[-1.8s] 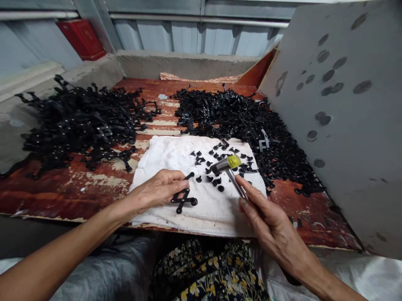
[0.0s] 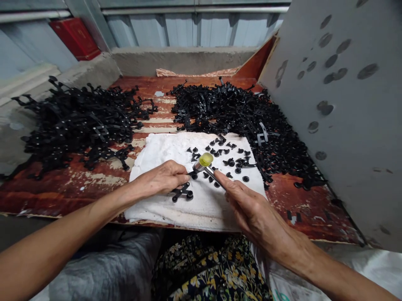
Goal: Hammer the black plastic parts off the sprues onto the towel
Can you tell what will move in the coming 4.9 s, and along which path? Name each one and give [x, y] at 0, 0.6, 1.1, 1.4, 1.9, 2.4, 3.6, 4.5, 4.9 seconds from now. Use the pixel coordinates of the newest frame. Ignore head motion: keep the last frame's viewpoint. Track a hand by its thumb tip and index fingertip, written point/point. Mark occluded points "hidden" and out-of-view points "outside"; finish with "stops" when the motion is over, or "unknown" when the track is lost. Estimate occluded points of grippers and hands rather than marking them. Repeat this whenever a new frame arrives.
small mallet with yellow and black tips: [218, 180] [212, 178] [231, 175] [220, 173] [235, 176] [225, 177] [249, 198] [234, 188] [241, 188]
black plastic lattice piece: [183, 190] [179, 188] [180, 189] [181, 191] [180, 175] [185, 166] [192, 175] stops
left hand: [192, 181]/[180, 186] [188, 181]/[176, 185] [187, 181]/[176, 186] [188, 182]/[177, 187] [192, 168]/[177, 173] [192, 162]/[183, 160] [199, 172]/[193, 170] stops
right hand: [233, 199]/[213, 171] [235, 202]/[211, 169] [239, 204]/[217, 164] [238, 205]/[213, 167] [236, 187]/[226, 161] [243, 203]/[223, 174] [251, 208]/[240, 183] [253, 211]/[233, 178] [254, 213]/[240, 175]

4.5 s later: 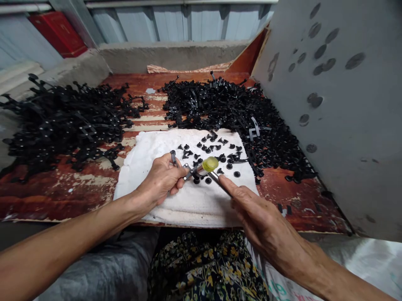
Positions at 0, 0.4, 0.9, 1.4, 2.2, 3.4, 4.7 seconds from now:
small mallet with yellow and black tips: [222, 184] [228, 184] [217, 184] [224, 188] [256, 185] [252, 193] [227, 185]
black plastic lattice piece: [183, 171] [183, 171] [182, 169] [182, 172] [215, 197] [199, 195] [197, 192]
left hand: [189, 169]/[182, 166] [191, 169]/[181, 164] [190, 169]/[183, 165] [189, 170]/[181, 166] [198, 186]/[194, 182] [216, 191]/[201, 195] [205, 190]/[188, 195]
right hand: [241, 206]/[220, 174] [242, 208]/[224, 171] [247, 219]/[220, 179] [243, 216]/[215, 179] [240, 190]/[240, 188] [247, 196]/[243, 196] [257, 214]/[236, 177]

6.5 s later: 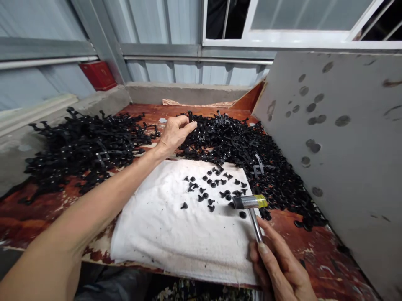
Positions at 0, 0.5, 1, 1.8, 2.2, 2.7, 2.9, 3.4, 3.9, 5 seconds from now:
small mallet with yellow and black tips: [258, 234] [258, 236] [201, 216] [230, 223] [230, 224] [224, 221] [213, 214] [206, 210] [211, 210] [239, 221]
black plastic lattice piece: [190, 121] [173, 216] [160, 235] [178, 228] [178, 226] [175, 221] [173, 220] [174, 222] [175, 222] [203, 232]
left hand: [197, 124]/[191, 131] [184, 201]/[171, 208] [177, 221]/[162, 225] [192, 215]/[177, 219] [191, 215]/[178, 220] [186, 213]/[173, 219] [185, 212]/[172, 217] [183, 211]/[172, 217] [183, 211]/[172, 217] [196, 222]/[191, 228]
right hand: [260, 244]/[250, 219] [258, 243]/[251, 220] [224, 246]/[199, 209] [239, 240]/[224, 211] [238, 240]/[223, 211] [235, 239]/[216, 209] [230, 237]/[209, 204] [233, 241]/[209, 202] [231, 245]/[208, 204] [224, 225]/[227, 233]

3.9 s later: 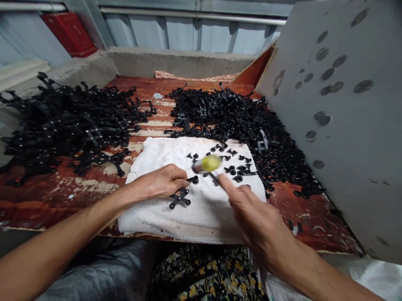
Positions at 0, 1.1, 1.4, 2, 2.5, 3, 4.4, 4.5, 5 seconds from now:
small mallet with yellow and black tips: [219, 182] [247, 190] [240, 200] [251, 206] [264, 213] [263, 212] [262, 207] stops
black plastic lattice piece: [180, 196] [212, 202] [209, 208] [205, 199] [218, 197] stops
left hand: [188, 186]/[177, 191] [204, 193]/[198, 200] [223, 199]/[209, 208] [220, 193]/[206, 197] [230, 192]/[218, 200] [230, 194]/[219, 201] [222, 191]/[215, 196] stops
right hand: [238, 213]/[216, 176] [233, 195]/[235, 202] [231, 204]/[232, 213] [243, 211]/[246, 219] [259, 218]/[255, 220] [260, 217]/[254, 219] [270, 217]/[254, 194] stops

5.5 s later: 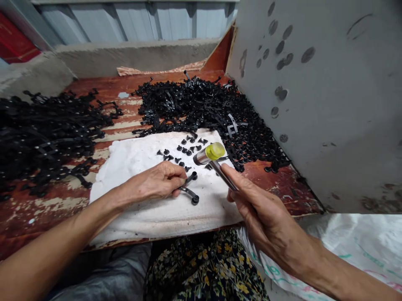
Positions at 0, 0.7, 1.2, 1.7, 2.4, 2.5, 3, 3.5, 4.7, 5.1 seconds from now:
small mallet with yellow and black tips: [226, 180] [217, 175] [222, 174] [231, 174] [199, 191] [207, 183] [197, 177] [211, 175] [208, 181] [196, 176]
black plastic lattice piece: [185, 189] [185, 190] [191, 192] [195, 182] [154, 198] [154, 198] [179, 209] [164, 198] [163, 192] [164, 191]
left hand: [187, 184]/[180, 191] [187, 186]/[177, 193] [193, 189]/[183, 199] [193, 179]/[189, 183] [170, 182]/[169, 189] [170, 180]/[169, 189] [195, 207]/[191, 211] [182, 180]/[168, 193] [181, 177]/[169, 191] [180, 177]/[169, 188]
right hand: [236, 198]/[219, 166] [236, 202]/[213, 169] [213, 185]/[207, 174] [216, 180]/[220, 184] [207, 196]/[199, 195] [208, 191]/[203, 190] [186, 184]/[192, 187] [197, 179]/[198, 179] [210, 187]/[201, 178] [218, 193]/[193, 166]

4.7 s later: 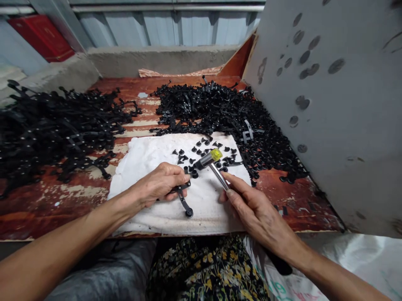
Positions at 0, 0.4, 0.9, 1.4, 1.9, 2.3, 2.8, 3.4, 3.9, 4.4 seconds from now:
small mallet with yellow and black tips: [224, 184] [214, 177] [226, 172] [214, 171] [221, 178] [210, 174] [220, 173] [227, 176] [226, 176] [220, 176]
black plastic lattice piece: [180, 191] [180, 189] [181, 192] [174, 196] [176, 202] [187, 198] [184, 182] [178, 173] stops
left hand: [198, 178]/[186, 190] [196, 178]/[186, 187] [194, 179]/[185, 188] [192, 187]/[177, 196] [195, 198]/[177, 208] [193, 188]/[187, 186] [186, 173]/[177, 171] [178, 166]/[173, 168] stops
right hand: [227, 190]/[216, 180] [235, 197]/[211, 168] [236, 198]/[217, 166] [228, 188]/[206, 163] [221, 189]/[209, 179] [203, 181]/[202, 182] [209, 176]/[211, 179] [219, 179]/[219, 179] [218, 179]/[219, 179] [218, 182]/[211, 180]

